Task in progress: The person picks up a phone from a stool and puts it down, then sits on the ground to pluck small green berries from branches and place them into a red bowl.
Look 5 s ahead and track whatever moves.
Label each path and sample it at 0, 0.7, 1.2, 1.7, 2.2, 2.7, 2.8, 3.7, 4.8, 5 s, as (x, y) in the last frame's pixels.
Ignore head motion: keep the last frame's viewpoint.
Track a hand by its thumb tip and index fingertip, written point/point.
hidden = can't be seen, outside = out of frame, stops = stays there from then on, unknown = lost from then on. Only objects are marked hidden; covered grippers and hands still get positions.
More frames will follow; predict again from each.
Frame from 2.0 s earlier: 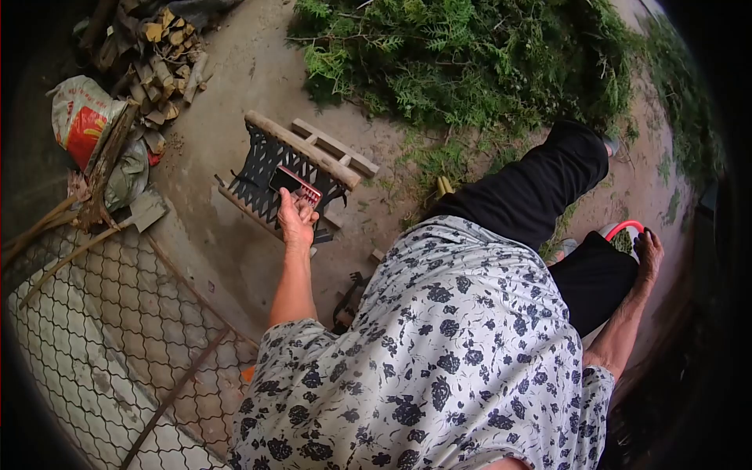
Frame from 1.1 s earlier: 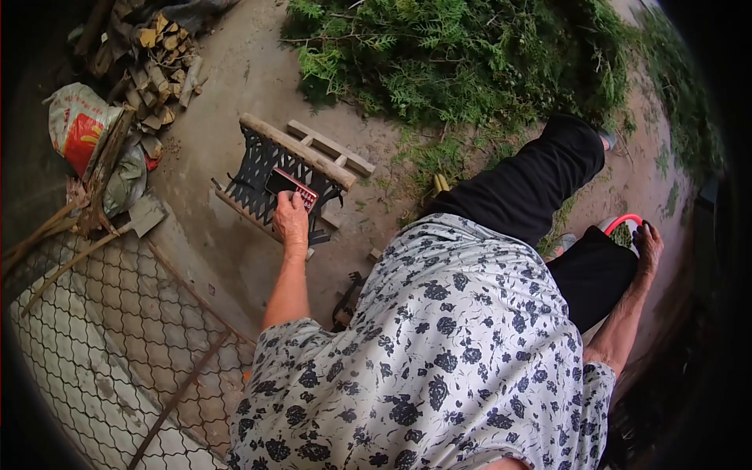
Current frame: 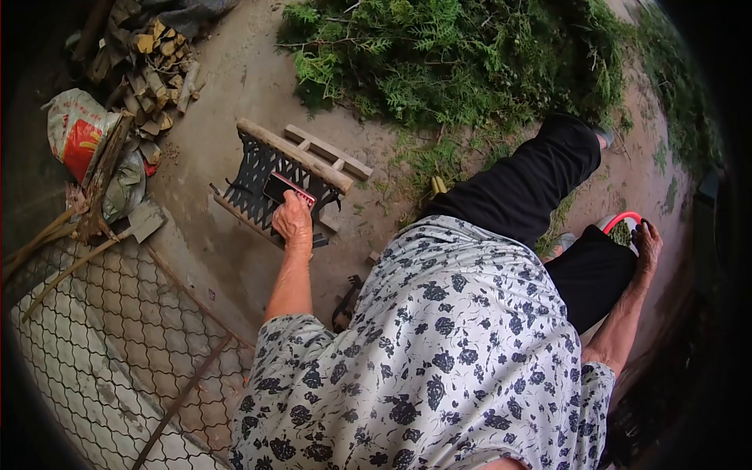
red and black keypad phone: (289, 192) (287, 195) (284, 195) (280, 194) (273, 198) stops
left hand: (300, 196)/(293, 199) (297, 193)/(269, 205) (306, 192)/(259, 207) (300, 193)/(258, 202) (407, 221)/(409, 202) (414, 219)/(416, 218) (410, 222)/(412, 220) (360, 164)/(353, 148) (358, 160)/(351, 160) (358, 160)/(352, 162)

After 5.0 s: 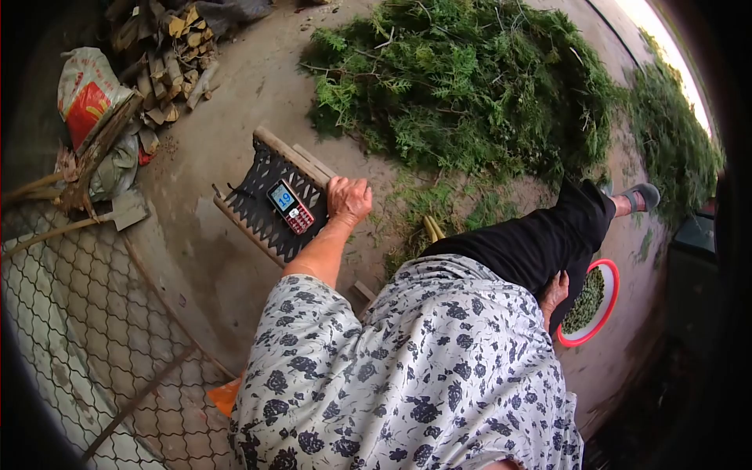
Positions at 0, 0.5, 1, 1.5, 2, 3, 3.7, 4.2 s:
left hand: (369, 188)/(362, 188) (370, 188)/(362, 189) (368, 189)/(362, 190) (361, 190)/(355, 193) (359, 189)/(353, 193) (356, 188)/(352, 192) stops
right hand: (558, 269)/(560, 266) (574, 278)/(574, 277) (596, 274)/(598, 273) (586, 271)/(590, 272) (582, 270)/(587, 271) (579, 269)/(583, 269) (579, 270)/(584, 270) (579, 276)/(583, 276)

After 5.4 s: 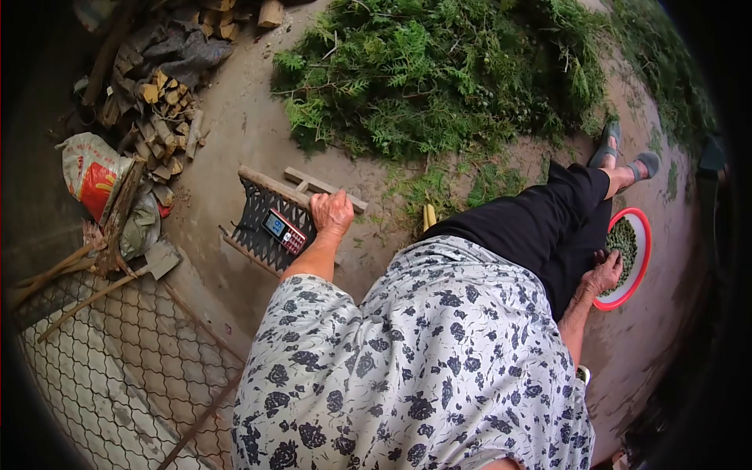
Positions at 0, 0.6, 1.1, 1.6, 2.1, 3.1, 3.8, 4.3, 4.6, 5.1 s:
left hand: (346, 197)/(343, 200) (347, 197)/(344, 200) (346, 196)/(342, 201) (346, 196)/(343, 200) (348, 196)/(345, 200) (354, 204)/(348, 200) (451, 114)/(438, 102) (439, 126)/(433, 113) (456, 117)/(441, 104) (427, 99)/(424, 102)
right hand: (617, 251)/(616, 249) (607, 242)/(596, 223) (602, 239)/(592, 230) (601, 239)/(591, 228) (601, 241)/(593, 230) (608, 255)/(601, 243) (612, 258)/(606, 243) stops

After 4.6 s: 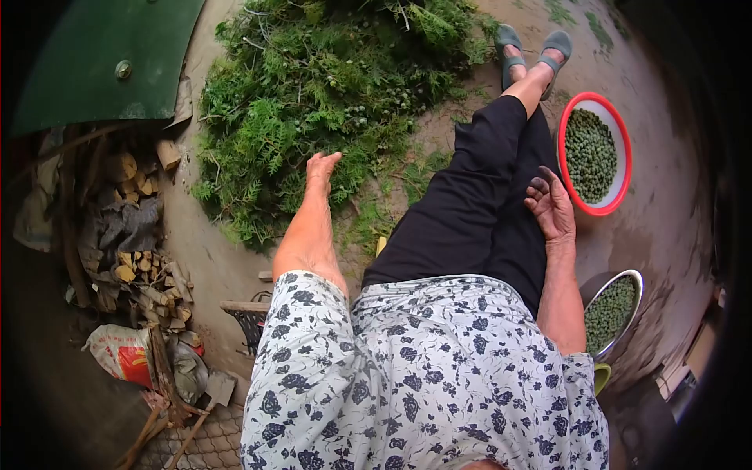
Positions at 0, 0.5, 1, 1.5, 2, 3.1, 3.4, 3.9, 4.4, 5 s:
leafy cypress branch: (325, 121) (324, 123) (311, 123) (304, 118) (316, 116) (393, 99) (391, 94) (400, 109) (398, 149) (380, 179)
left hand: (339, 157)/(324, 152) (303, 165)/(302, 170) (279, 154)/(279, 156) (269, 144)/(270, 143) (303, 133)/(306, 134) (329, 109)/(330, 103) (417, 122)/(396, 108) (428, 145)/(431, 150) (402, 145)/(404, 145) (362, 166)/(365, 181)

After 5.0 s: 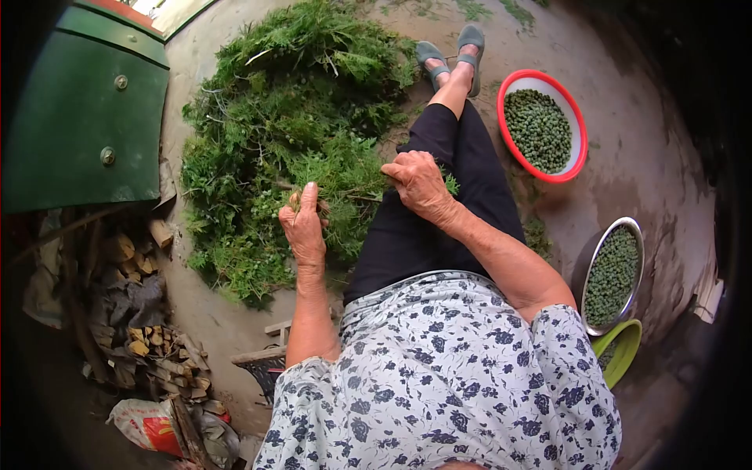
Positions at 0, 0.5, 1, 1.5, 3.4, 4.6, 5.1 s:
leafy cypress branch: (323, 190) (370, 196) (404, 196) (431, 192) (358, 187) (348, 203) (356, 197)
small green berry: hidden hidden hidden hidden (431, 179) (423, 188) (413, 168)
left hand: (309, 185)/(316, 198) (354, 177)/(367, 184) (424, 197)/(429, 197) (457, 201)/(456, 214) (354, 195)/(359, 191) (417, 195)/(413, 184) (401, 174)/(402, 170)
right hand: (396, 178)/(388, 172) (434, 152)/(415, 152) (467, 163)/(465, 154) (493, 166)/(481, 166) (529, 63)/(519, 57) (428, 193)/(422, 181) (415, 170)/(415, 164)

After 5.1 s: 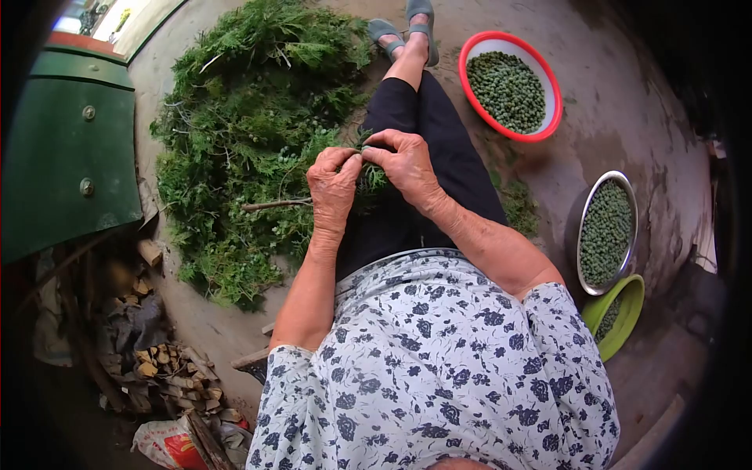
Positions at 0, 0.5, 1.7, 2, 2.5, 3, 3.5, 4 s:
leafy cypress branch: (311, 188) (304, 194) (309, 184) (294, 190) (289, 189) (271, 151) (267, 184) (234, 196)
left hand: (355, 158)/(355, 154) (336, 163)/(337, 157) (329, 164)/(329, 159) (296, 154)/(294, 149) (306, 148)/(305, 135) (287, 205)/(307, 197) (254, 164)/(281, 152) (236, 150)/(234, 138)
right hand: (367, 151)/(367, 145) (376, 156)/(371, 138) (519, 85)/(517, 84) (455, 100)/(450, 90) (300, 196)/(304, 183) (269, 123)/(265, 131) (289, 196)/(277, 191) (338, 173)/(330, 160)

